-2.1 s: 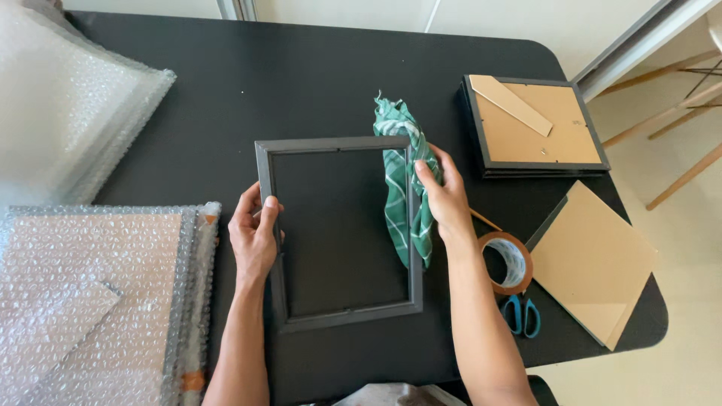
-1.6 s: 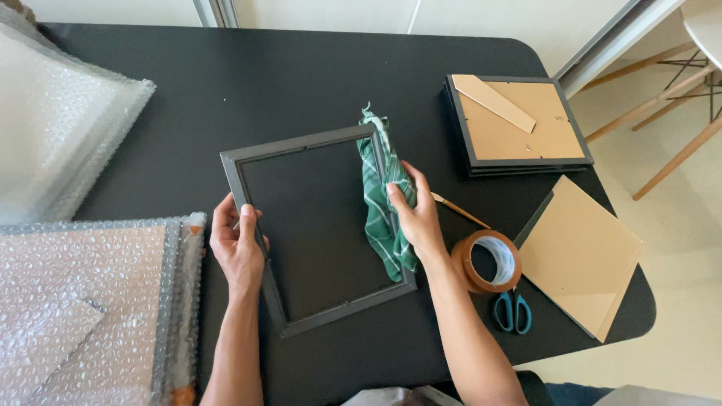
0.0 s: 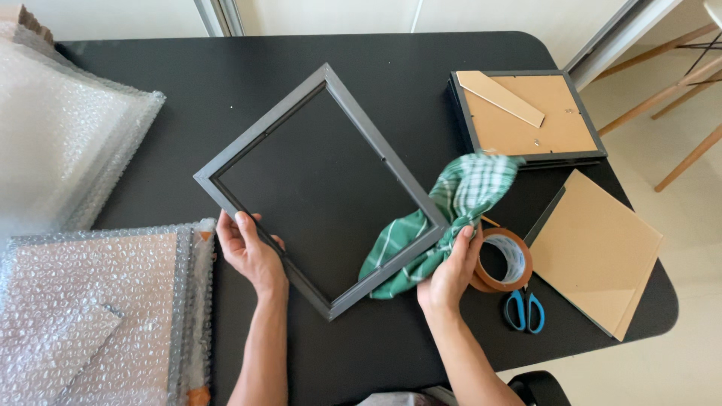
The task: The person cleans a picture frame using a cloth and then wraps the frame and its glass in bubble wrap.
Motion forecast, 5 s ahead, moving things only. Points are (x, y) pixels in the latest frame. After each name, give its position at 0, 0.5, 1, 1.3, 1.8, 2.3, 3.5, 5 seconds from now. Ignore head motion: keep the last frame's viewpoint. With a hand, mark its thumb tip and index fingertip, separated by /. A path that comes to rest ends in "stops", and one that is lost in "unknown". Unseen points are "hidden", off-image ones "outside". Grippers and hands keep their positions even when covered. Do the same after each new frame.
black picture frame: (323, 194) (341, 179) (325, 238) (320, 238) (319, 239) (312, 238) (313, 242) (306, 229)
green plaid cloth: (442, 223) (452, 191) (424, 157) (420, 165) (438, 160) (416, 199) (487, 156) (455, 201)
left hand: (237, 216)/(232, 208) (270, 218)/(245, 214) (383, 181)/(373, 156) (377, 174)/(369, 160) (375, 176)/(368, 161) (374, 177)/(367, 160) (374, 186)/(369, 171) (374, 173)/(368, 156)
right hand: (471, 221)/(478, 210) (470, 172)/(496, 168) (430, 170)/(453, 141) (423, 176)/(446, 145) (455, 164)/(452, 162) (412, 182)/(408, 178) (509, 151)/(507, 141) (407, 170)/(427, 155)

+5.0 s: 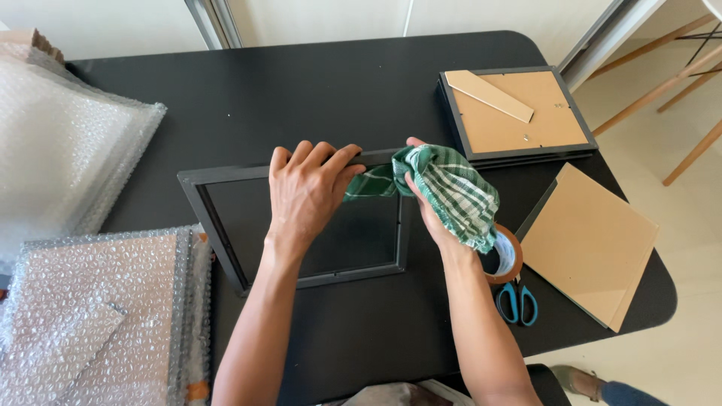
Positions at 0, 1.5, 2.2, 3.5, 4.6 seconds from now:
black picture frame: (299, 222) (331, 202) (314, 182) (327, 241) (346, 249)
green plaid cloth: (442, 192) (425, 190) (432, 267) (426, 235) (284, 241)
left hand: (362, 166)/(356, 151) (251, 164)/(251, 163) (235, 160)/(240, 163) (252, 221)/(261, 204) (236, 201)/(274, 204)
right hand: (394, 163)/(414, 148) (405, 169)/(429, 150) (423, 234)/(440, 203) (439, 222)/(428, 184) (272, 224)/(254, 215)

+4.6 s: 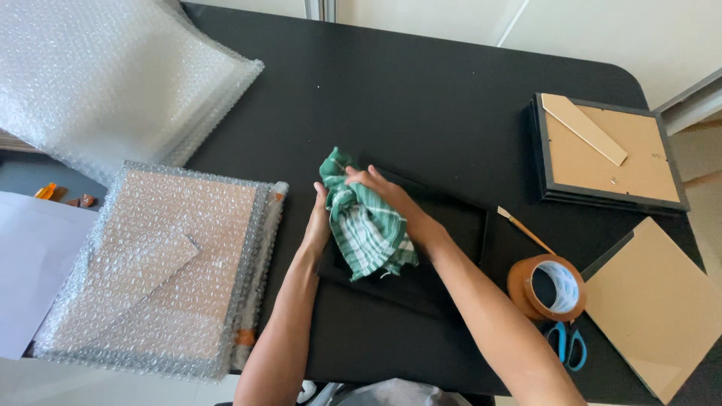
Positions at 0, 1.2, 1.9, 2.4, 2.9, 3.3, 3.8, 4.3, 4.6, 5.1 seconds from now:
black picture frame: (408, 242) (396, 225) (402, 230) (393, 220) (395, 223) (403, 224) (398, 230) (406, 222) (408, 229) (406, 233)
green plaid cloth: (363, 220) (453, 314) (462, 241) (399, 193) (403, 163) (412, 180) (338, 207) (373, 294) (457, 247) (454, 119)
left hand: (321, 170)/(348, 181) (332, 189)/(334, 172) (330, 195)/(331, 181) (327, 193)/(327, 179) (329, 194)/(328, 181) (335, 196)/(337, 183) (322, 198)/(339, 195) (303, 177)/(342, 178) (345, 194)/(342, 183) (341, 195)/(335, 188)
right hand: (356, 201)/(343, 188) (450, 323)/(440, 302) (473, 244)/(463, 217) (403, 185)/(401, 162) (398, 142)/(395, 128) (417, 167)/(417, 149) (332, 194)/(326, 166) (355, 283)/(347, 256) (430, 213)/(430, 194) (474, 132)/(492, 101)

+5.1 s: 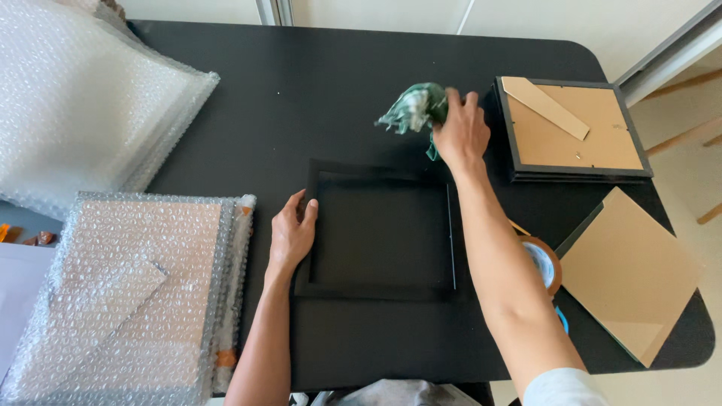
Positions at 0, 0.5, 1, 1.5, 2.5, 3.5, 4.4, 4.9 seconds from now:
black picture frame: (380, 232) (382, 237) (368, 223) (543, 207) (630, 270) (623, 280) (633, 278) (633, 278)
green plaid cloth: (415, 113) (446, 130) stops
brown packing tape roll: (539, 266) (539, 266) (539, 266) (539, 266) (502, 267) (500, 268) (482, 244) (512, 212)
left hand: (310, 202)/(304, 194) (324, 205)/(309, 197) (273, 203)/(297, 193) (489, 214)/(494, 187) (517, 310)/(506, 295) (566, 331)/(577, 308) (450, 237)/(446, 226) (443, 240)/(440, 230)
right hand: (437, 124)/(450, 91) (425, 166)/(429, 141) (434, 187)/(435, 172) (657, 280)/(662, 266) (698, 335)/(710, 337) (679, 340)/(693, 350) (472, 269)/(476, 257) (489, 226)/(499, 217)

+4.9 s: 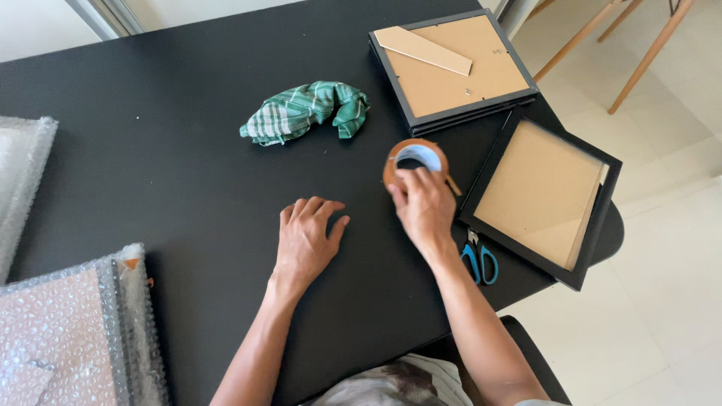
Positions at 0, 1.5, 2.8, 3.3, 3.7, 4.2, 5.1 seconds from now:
brown packing tape roll: (415, 167) hidden hidden (445, 166) stops
long bubble wrap sheet: (20, 180) (20, 180) outside (216, 129) (224, 138) (186, 158) (273, 200)
left hand: (347, 220)/(342, 211) (23, 230)/(32, 222) outside (153, 164)/(138, 166) (155, 156)/(152, 160) (182, 165)/(168, 160) (278, 249)/(281, 253)
right hand: (393, 189)/(399, 178) (88, 227)/(62, 206) outside (296, 151)/(294, 160) (336, 169)/(357, 185) (291, 104)/(310, 63) (317, 151)/(318, 174)

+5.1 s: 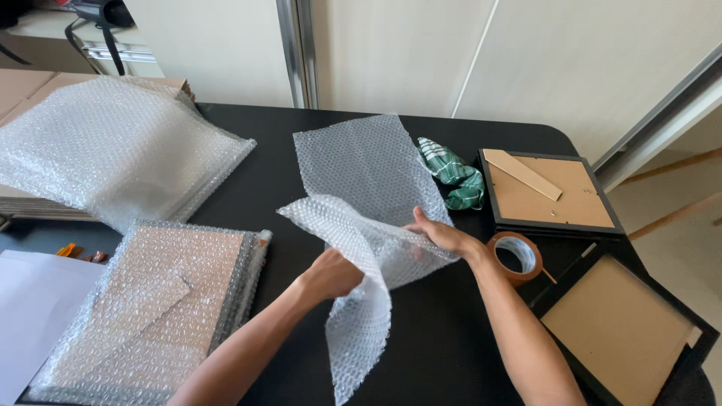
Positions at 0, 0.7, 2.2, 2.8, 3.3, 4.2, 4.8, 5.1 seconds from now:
long bubble wrap sheet: (367, 231) (363, 240) (372, 243) (375, 239) (375, 249) stops
left hand: (352, 273)/(353, 277) (321, 283)/(323, 279) (367, 228)/(356, 204) (367, 243)/(361, 218) (361, 279)/(358, 271) (347, 313)/(348, 312) outside outside
right hand: (415, 205)/(404, 228) (392, 234)/(405, 212) (375, 238)/(386, 218) (376, 252)/(387, 228) (371, 281)/(380, 257) (389, 312)/(393, 291) outside outside

